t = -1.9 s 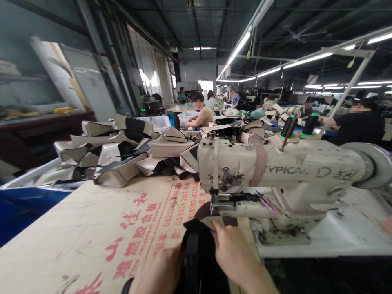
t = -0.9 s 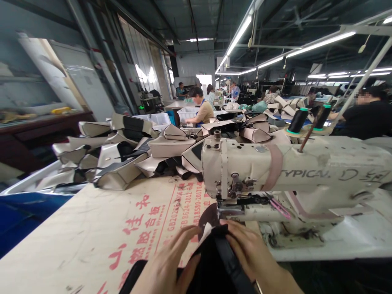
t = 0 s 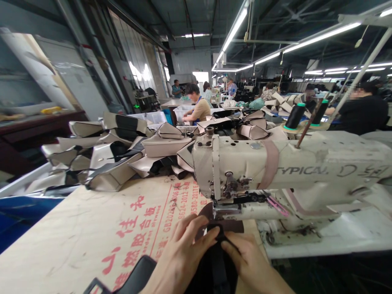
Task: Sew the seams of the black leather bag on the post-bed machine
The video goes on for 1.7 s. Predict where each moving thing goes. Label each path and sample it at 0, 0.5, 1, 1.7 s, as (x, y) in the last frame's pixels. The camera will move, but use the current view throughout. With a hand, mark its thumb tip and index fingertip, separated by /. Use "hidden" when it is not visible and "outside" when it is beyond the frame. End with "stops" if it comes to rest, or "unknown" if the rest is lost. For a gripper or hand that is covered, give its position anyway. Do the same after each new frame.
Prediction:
black and beige leather bag: (211, 268) (215, 260) (207, 265) (205, 277)
left hand: (208, 241)/(220, 230) (214, 232)/(217, 234) (212, 225)/(210, 234) (206, 238)/(214, 234)
right hand: (223, 244)/(219, 251) (225, 233)/(221, 227) (218, 227)/(215, 232) (218, 232)/(215, 235)

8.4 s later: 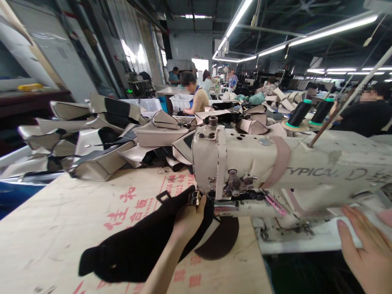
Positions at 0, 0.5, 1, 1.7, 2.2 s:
black and beige leather bag: (148, 238) (148, 239) (151, 225) (154, 216) (153, 219)
right hand: (343, 229)/(347, 213) (211, 208)/(212, 212) (215, 203)/(210, 220) (216, 205)/(212, 223) (344, 228)/(348, 212)

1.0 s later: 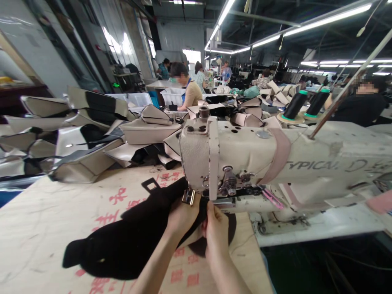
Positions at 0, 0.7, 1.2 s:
black and beige leather bag: (138, 231) (142, 221) (141, 224)
right hand: (210, 202)/(205, 220) (210, 205)/(207, 223) (340, 220)/(343, 205)

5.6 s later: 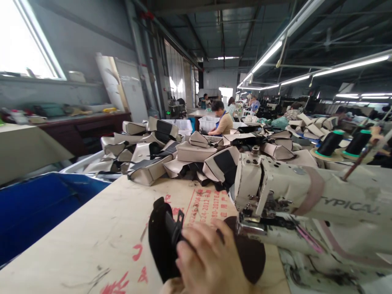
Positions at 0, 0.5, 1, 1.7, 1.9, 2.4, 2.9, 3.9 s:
black and beige leather bag: (167, 247) (159, 279) (254, 293) (249, 293) (255, 293) (252, 291) outside (252, 292)
right hand: (185, 262)/(180, 244) (189, 255)/(190, 256) unknown

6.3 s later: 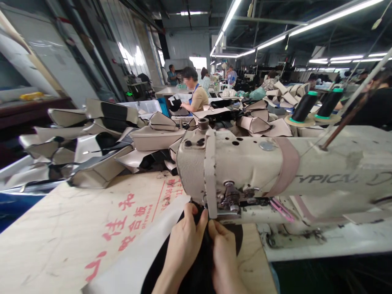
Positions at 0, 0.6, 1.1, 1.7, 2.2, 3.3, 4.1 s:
black and beige leather bag: (187, 265) (186, 274) (185, 275) (182, 272) (186, 269) (187, 276) (186, 270)
left hand: (203, 213)/(199, 215) (206, 214)/(205, 212) (204, 210)/(201, 207) (207, 211)/(203, 210) (207, 212)/(204, 212) (206, 209)/(202, 213) (205, 210)/(204, 206)
right hand: (208, 222)/(202, 220) (208, 221)/(202, 221) (211, 218)/(204, 224) (210, 219)/(203, 224) (212, 220)/(204, 225) (211, 219)/(206, 229) (212, 220)/(206, 223)

